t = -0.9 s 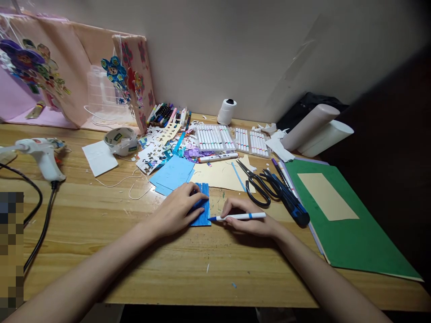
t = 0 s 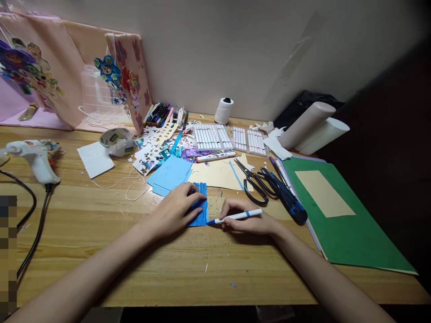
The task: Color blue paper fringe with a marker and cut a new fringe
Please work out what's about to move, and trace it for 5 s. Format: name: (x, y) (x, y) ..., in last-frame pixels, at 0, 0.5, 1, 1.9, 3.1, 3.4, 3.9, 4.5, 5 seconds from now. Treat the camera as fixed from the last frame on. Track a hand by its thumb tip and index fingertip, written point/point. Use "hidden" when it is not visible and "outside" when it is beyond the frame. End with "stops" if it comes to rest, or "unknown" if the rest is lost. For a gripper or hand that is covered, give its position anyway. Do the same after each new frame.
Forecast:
right hand: (223, 221)/(223, 220) (224, 219)/(224, 218) (225, 220)/(223, 220) (224, 212)/(224, 212) (225, 218)/(226, 218) stops

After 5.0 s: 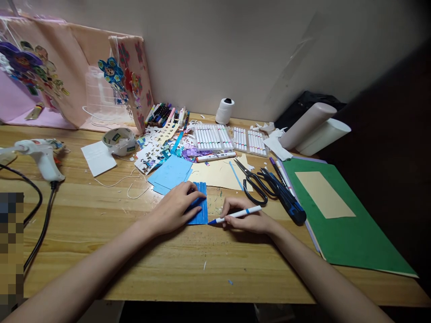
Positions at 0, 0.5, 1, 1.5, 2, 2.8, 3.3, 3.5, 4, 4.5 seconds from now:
white marker with blue tip: (235, 215) (234, 216) (231, 218) (227, 222) (223, 224) (223, 224) (233, 217) (233, 213) (233, 211) (233, 216)
right hand: (223, 220)/(225, 220) (223, 222)/(223, 221) (221, 224)/(218, 224) (220, 231)/(212, 228) (216, 233)/(208, 229) (215, 232)/(207, 230) (224, 223)/(218, 224) (224, 217)/(219, 217) (223, 214)/(219, 213) (222, 221)/(221, 221)

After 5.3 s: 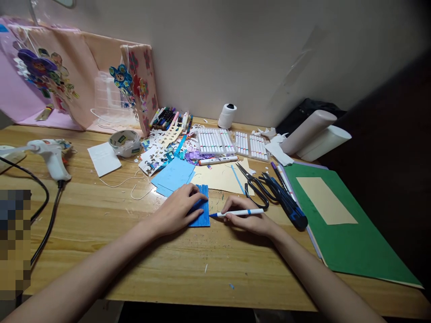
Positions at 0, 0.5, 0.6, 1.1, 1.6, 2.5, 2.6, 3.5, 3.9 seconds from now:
white marker with blue tip: (237, 213) (241, 199) (244, 198) (245, 208) (250, 196) (242, 209) (239, 211) (263, 203) (240, 211)
dark blue paper fringe: (199, 206) (199, 203) (203, 203) (244, 267) (229, 194) (232, 188) (234, 180) stops
light blue paper sheet: (174, 176) (174, 176) (174, 176) (174, 176) (175, 176) (156, 152) (150, 147) (229, 192) (211, 224)
left hand: (203, 209)/(209, 200) (194, 226)/(202, 223) (193, 222)/(201, 223) (208, 226)/(203, 238) (175, 179)/(165, 167) (159, 156)/(160, 161) (155, 153)/(159, 159) (188, 181)/(187, 181) (195, 189)/(198, 191)
right hand: (225, 216)/(224, 215) (231, 194)/(229, 193) (235, 192)/(232, 188) (228, 218)/(229, 208) (233, 193)/(242, 191) (227, 211)/(229, 212) (226, 214)/(228, 217) (239, 195)/(244, 197) (219, 225)/(227, 214)

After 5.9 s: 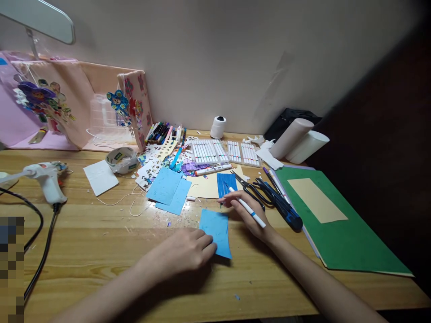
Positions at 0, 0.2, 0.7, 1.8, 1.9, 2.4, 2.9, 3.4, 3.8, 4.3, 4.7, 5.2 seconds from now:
white marker with blue tip: (248, 208) (244, 219) (241, 221) (225, 222) (225, 222) (225, 222) (226, 220) (229, 220) (229, 220) (228, 221) (233, 217) (231, 217)
light blue paper sheet: (214, 232) (208, 258) (213, 234) (214, 245) stops
left hand: (210, 248)/(215, 253) (207, 242)/(211, 253) (198, 211)/(198, 203) (200, 224)/(194, 229) (201, 225)/(194, 229) (201, 226)/(194, 229) (200, 226)/(194, 228) (200, 230)/(206, 228) (200, 235)/(206, 228) (202, 235)/(206, 230) (202, 235)/(204, 233) (203, 236)/(201, 236)
right hand: (232, 202)/(225, 200) (225, 227)/(222, 214) (220, 226)/(229, 218) (214, 223)/(210, 222) (214, 223)/(210, 222) (214, 224)/(209, 222) (214, 222)/(211, 220) (215, 220)/(215, 220) (215, 220)/(214, 221) (215, 221)/(215, 222) (218, 216)/(218, 217) (218, 218)/(219, 219)

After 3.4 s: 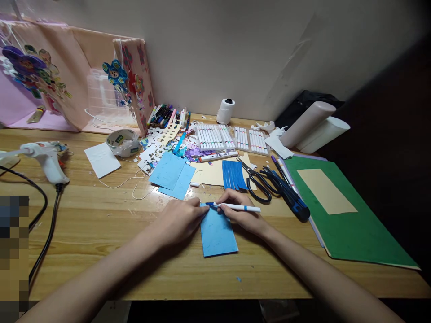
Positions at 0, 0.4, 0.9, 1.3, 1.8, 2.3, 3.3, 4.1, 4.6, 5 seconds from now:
white marker with blue tip: (234, 206) (233, 206) (233, 208) (238, 204) (236, 204) (236, 205) (240, 203) (242, 198) stops
left hand: (203, 215)/(210, 213) (203, 219)/(209, 214) (205, 220)/(209, 215) (205, 220)/(207, 218) (206, 221)/(204, 221) (206, 221)/(205, 220) (207, 220)/(213, 214) (206, 220)/(215, 211) stops
right hand: (220, 206)/(219, 206) (219, 206)/(218, 207) (219, 207)/(219, 208) (223, 202)/(223, 204) (223, 204)/(223, 205) (222, 205)/(224, 206) (226, 203)/(228, 204) (226, 197)/(230, 199) (224, 196)/(232, 203) (224, 196)/(232, 203)

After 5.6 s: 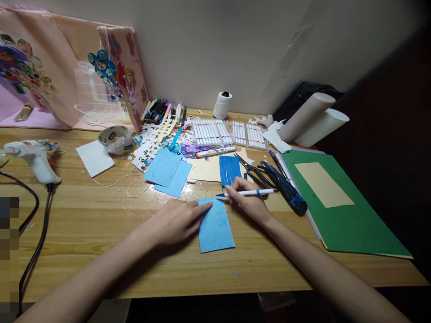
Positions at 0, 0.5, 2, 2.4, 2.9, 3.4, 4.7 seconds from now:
white marker with blue tip: (245, 193) (244, 193) (240, 195) (242, 194) (235, 201) (230, 206) (243, 194)
right hand: (225, 187)/(233, 198) (224, 189)/(231, 198) (223, 196)/(228, 198) (221, 193)/(230, 198) (218, 203)/(220, 202) (218, 208)/(215, 205) (224, 187)/(234, 198)

